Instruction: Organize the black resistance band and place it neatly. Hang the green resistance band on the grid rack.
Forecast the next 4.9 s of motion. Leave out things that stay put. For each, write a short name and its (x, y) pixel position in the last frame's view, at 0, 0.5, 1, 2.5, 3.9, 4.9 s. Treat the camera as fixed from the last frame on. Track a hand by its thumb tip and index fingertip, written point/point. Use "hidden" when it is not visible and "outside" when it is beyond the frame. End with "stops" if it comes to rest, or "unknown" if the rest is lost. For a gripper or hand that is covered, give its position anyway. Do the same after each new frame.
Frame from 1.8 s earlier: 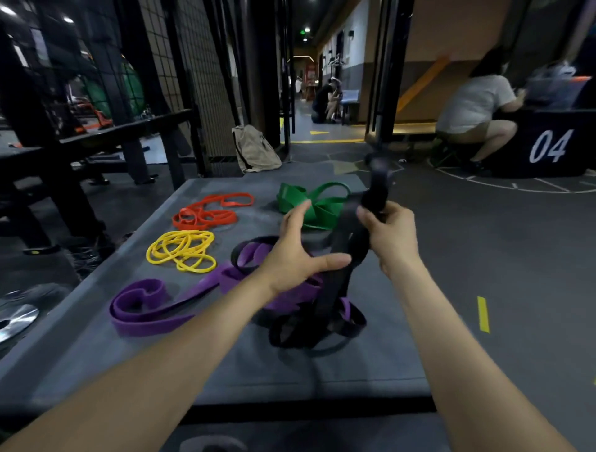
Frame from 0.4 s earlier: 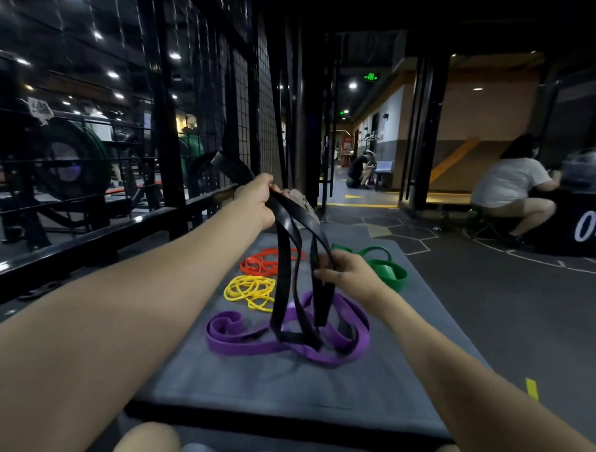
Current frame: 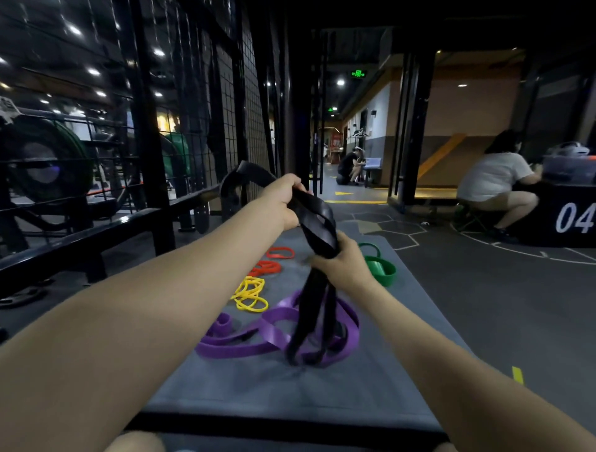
black resistance band: (317, 247) (386, 234) (410, 321) (394, 352) hidden hidden
green resistance band: (377, 267) (377, 267) (377, 267) (377, 267) (342, 58) outside
left hand: (302, 186)/(298, 187) (357, 214)/(351, 227) (401, 287)/(384, 291) (338, 285)/(335, 274) (308, 111)/(305, 101) outside
right hand: (309, 260)/(316, 241) (399, 230)/(403, 216) (425, 317)/(426, 306) (372, 284)/(376, 275) (321, 103)/(329, 106) outside

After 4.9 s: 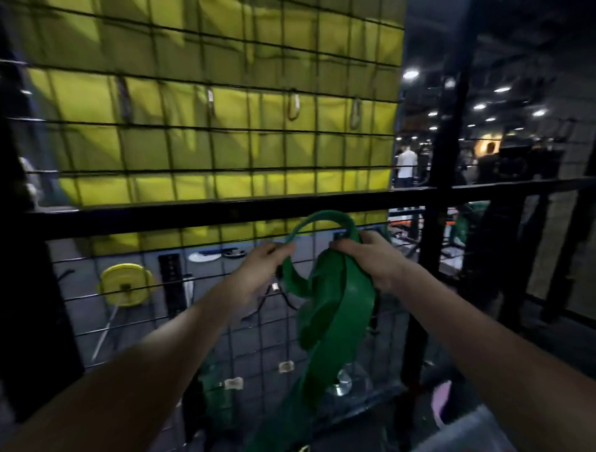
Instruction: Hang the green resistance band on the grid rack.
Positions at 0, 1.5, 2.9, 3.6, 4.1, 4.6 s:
green resistance band: (333, 308) (209, 254) (177, 217) (126, 183) (113, 167) (109, 164)
left hand: (300, 241)/(298, 254) (116, 219)/(134, 218) (116, 132)/(123, 114) (86, 85)/(95, 85) (76, 67)/(89, 65) (62, 64)/(86, 65)
right hand: (328, 244)/(330, 251) (189, 133)/(194, 139) (138, 129)/(136, 120) (119, 75)/(123, 89) (104, 82)/(108, 90) (96, 82)/(112, 93)

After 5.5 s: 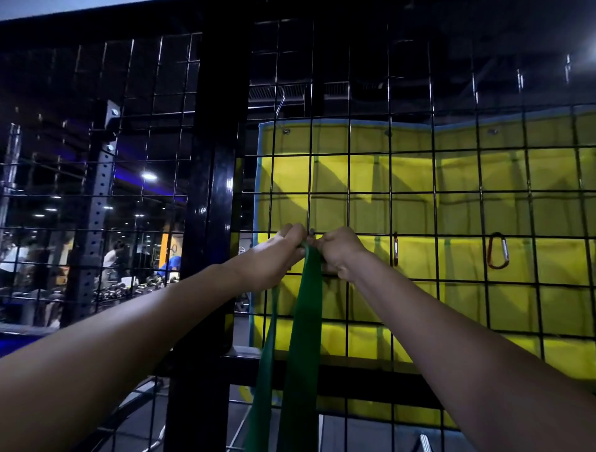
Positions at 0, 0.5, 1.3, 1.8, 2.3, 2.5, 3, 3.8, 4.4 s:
green resistance band: (303, 331) (314, 329) (313, 335) (318, 344) (327, 352) (326, 359) (318, 385) (332, 365) (315, 432)
left hand: (304, 250)/(303, 251) (309, 236)/(302, 245) (291, 259)/(299, 261) (286, 270)/(299, 269) (290, 267)/(303, 267) (291, 266)/(306, 265) (303, 284)/(297, 265) (300, 264)/(295, 264) (284, 357)/(269, 299)
right hand: (303, 240)/(307, 247) (310, 246)/(310, 251) (303, 239)/(311, 252) (303, 239)/(310, 251) (311, 262)/(308, 257) (317, 271)/(309, 258) (315, 288)/(308, 253) (328, 265)/(315, 253) (325, 337)/(337, 281)

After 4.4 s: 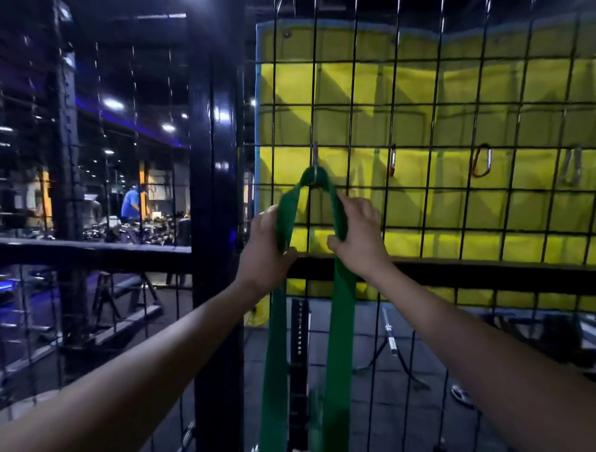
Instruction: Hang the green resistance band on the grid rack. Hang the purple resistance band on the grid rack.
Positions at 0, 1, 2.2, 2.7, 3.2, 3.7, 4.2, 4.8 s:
purple resistance band: hidden hidden outside outside outside outside outside (562, 415)
left hand: (294, 252)/(278, 205) (348, 393)/(342, 353) outside outside outside outside outside (521, 247)/(528, 253)
right hand: (328, 236)/(339, 189) (375, 384)/(376, 343) outside outside outside outside outside (570, 336)/(564, 287)

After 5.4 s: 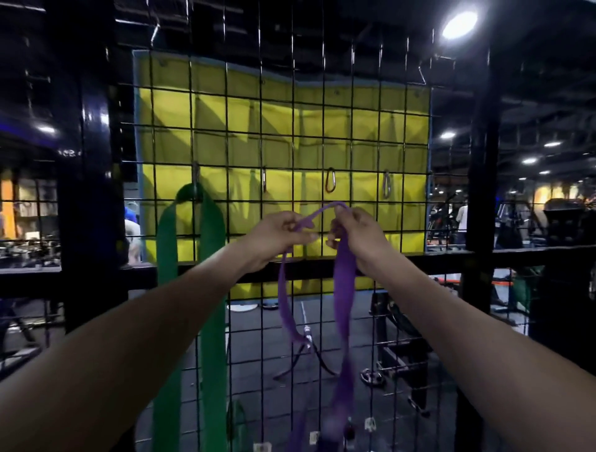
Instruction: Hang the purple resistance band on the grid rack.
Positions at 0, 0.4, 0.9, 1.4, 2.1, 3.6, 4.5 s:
purple resistance band: (331, 308) (326, 294) (311, 291) (296, 272) (254, 264) (256, 244) (253, 245)
left hand: (318, 236)/(315, 228) (297, 291)/(291, 291) (306, 228)/(316, 219) (284, 210)/(284, 205) (249, 180)/(248, 179) (253, 173)/(256, 169) (251, 167)/(255, 161)
right hand: (336, 207)/(332, 217) (356, 191)/(348, 195) (302, 235)/(300, 214) (307, 191)/(306, 191) (273, 174)/(269, 185) (259, 172)/(263, 175) (261, 172)/(267, 176)

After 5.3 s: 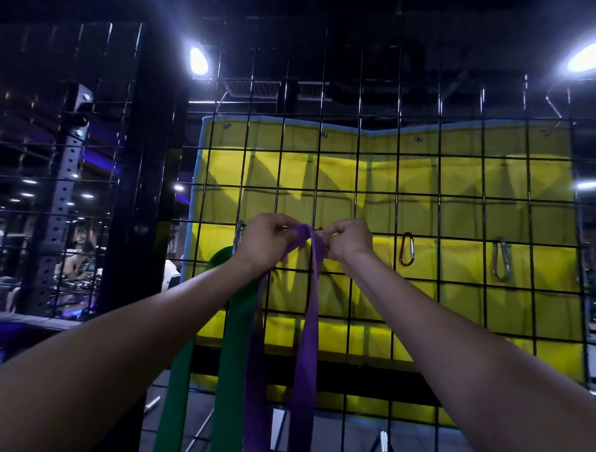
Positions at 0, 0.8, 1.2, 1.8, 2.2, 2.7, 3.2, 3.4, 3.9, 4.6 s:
purple resistance band: (291, 336) (295, 343) (297, 344) (297, 345) (299, 349) (302, 350) (305, 349) (305, 341) (304, 356) (309, 359)
left hand: (294, 228)/(301, 222) (312, 238)/(311, 242) (313, 240)/(313, 241) (318, 243)/(312, 241) (314, 241)/(311, 247) (310, 246)/(317, 248) (309, 251)/(322, 248) (308, 247)/(321, 248) (315, 254)/(311, 244) (313, 256)/(314, 249)
right hand: (315, 235)/(319, 237) (314, 233)/(316, 241) (310, 233)/(317, 242) (314, 233)/(319, 242) (317, 239)/(315, 245) (316, 248)/(314, 248) (327, 253)/(321, 245) (329, 247)/(320, 247) (317, 259)/(314, 251) (324, 255)/(320, 252)

